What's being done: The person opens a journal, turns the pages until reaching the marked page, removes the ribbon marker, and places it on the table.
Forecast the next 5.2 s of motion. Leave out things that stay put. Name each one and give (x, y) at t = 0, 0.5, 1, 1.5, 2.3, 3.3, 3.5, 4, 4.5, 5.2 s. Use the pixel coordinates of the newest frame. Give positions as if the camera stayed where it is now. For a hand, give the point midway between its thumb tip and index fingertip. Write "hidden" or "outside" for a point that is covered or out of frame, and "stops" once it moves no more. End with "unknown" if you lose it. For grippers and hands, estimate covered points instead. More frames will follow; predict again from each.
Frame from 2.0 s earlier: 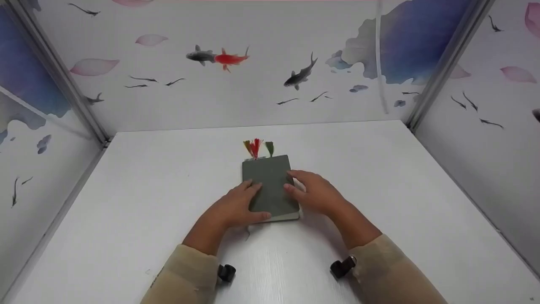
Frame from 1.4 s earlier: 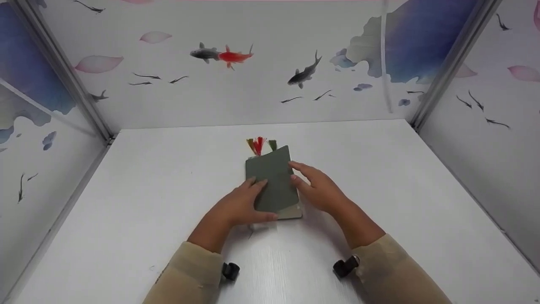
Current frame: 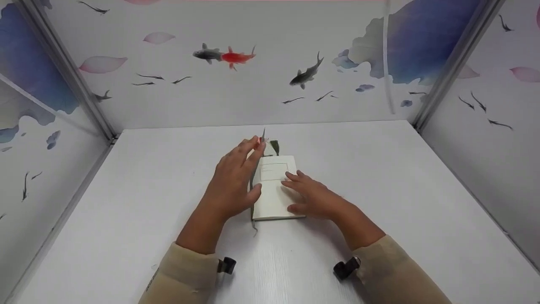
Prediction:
green hardcover journal: (273, 187) (263, 186) (257, 186) (253, 187) stops
left hand: (267, 165) (247, 168) (243, 179) (244, 189) (245, 195) unknown
right hand: (289, 196) (288, 198) (288, 201) (288, 201) (289, 202) (293, 209) (295, 207) (294, 199) (292, 193) (289, 189)

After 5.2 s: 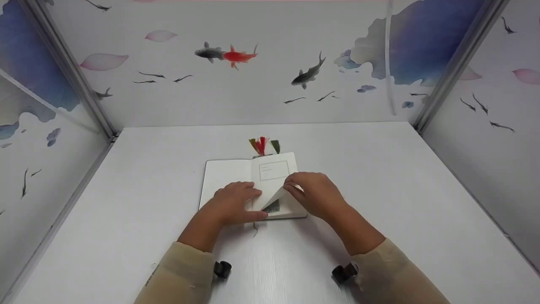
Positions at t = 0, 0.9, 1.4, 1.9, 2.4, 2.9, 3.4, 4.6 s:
pale green bookmark with red tassel: (273, 206) (273, 206) (273, 206) (273, 206) (273, 206) (273, 206) (273, 206) (258, 183)
left hand: (268, 204) (264, 188) (260, 177) (254, 167) (250, 169) (248, 176) (250, 190) (251, 196)
right hand: (289, 188) (293, 172) (293, 180) (291, 190) (291, 191) unknown

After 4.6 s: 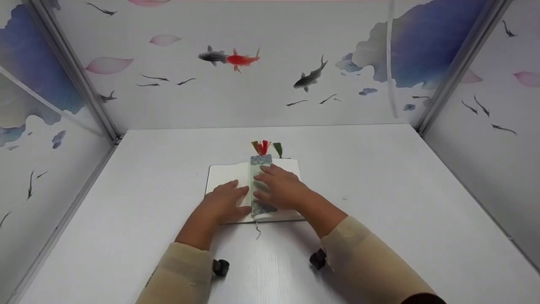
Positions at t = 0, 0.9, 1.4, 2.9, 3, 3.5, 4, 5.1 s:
pale green bookmark with red tassel: (263, 184) (277, 189) (291, 187) (318, 181) (319, 182) (320, 184) (321, 177) (321, 177)
right hand: (258, 186) (269, 193) (281, 190) (331, 173) (333, 174) (335, 176) (320, 173) (288, 192)

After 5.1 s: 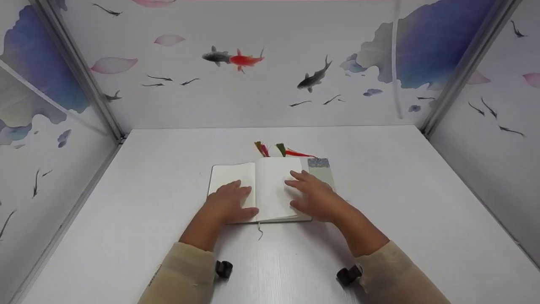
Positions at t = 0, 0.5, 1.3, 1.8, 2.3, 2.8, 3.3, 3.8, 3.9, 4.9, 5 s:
right hand: (290, 193) (292, 202) (296, 210) (295, 212) (293, 200) (289, 195) (291, 184) (294, 186) (295, 186) (294, 197) (294, 198)

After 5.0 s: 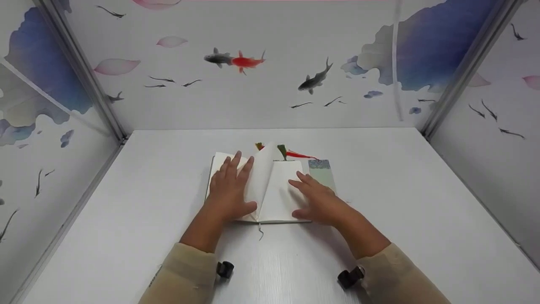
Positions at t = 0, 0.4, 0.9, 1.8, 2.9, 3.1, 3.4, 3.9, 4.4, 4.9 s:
right hand: (294, 199) (294, 199) (293, 200) (293, 203) (296, 213) (297, 213) (301, 213) (298, 202) (295, 195) (293, 188)

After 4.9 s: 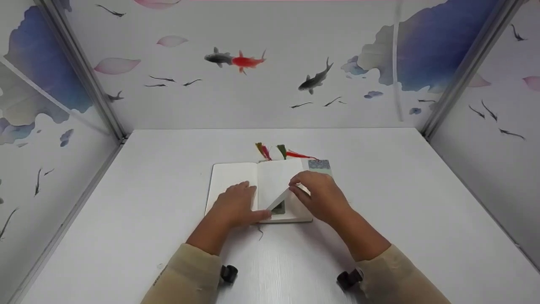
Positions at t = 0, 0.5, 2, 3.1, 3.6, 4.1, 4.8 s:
olive and navy bookmark with pink tassel: (279, 207) (279, 207) (279, 207) (276, 191) (293, 192) (297, 183) (312, 178)
right hand: (293, 188) (295, 182) (279, 177) (270, 189) (285, 188) (303, 177) (326, 167)

